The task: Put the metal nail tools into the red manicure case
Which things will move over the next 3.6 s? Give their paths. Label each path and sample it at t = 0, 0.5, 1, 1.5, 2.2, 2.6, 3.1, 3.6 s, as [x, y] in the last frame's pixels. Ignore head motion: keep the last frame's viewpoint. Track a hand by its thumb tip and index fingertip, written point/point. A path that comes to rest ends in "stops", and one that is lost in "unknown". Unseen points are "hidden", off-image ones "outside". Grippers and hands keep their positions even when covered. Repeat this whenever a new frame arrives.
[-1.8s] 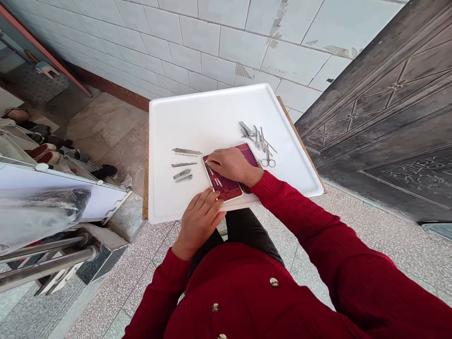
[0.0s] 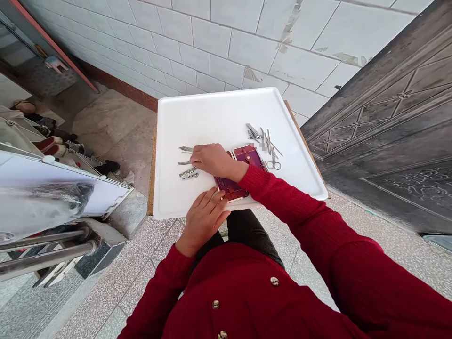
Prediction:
flat metal nail tool: [187, 163] [185, 163] [184, 162] [198, 162] [219, 163] [220, 163] [219, 166] [218, 170]
right hand: [195, 161]/[196, 168] [192, 159]/[192, 164] [188, 164]/[188, 163] [196, 153]/[193, 157] [215, 159]/[211, 149] [219, 152]/[215, 156] [218, 155]/[216, 161] [217, 162]/[217, 163]

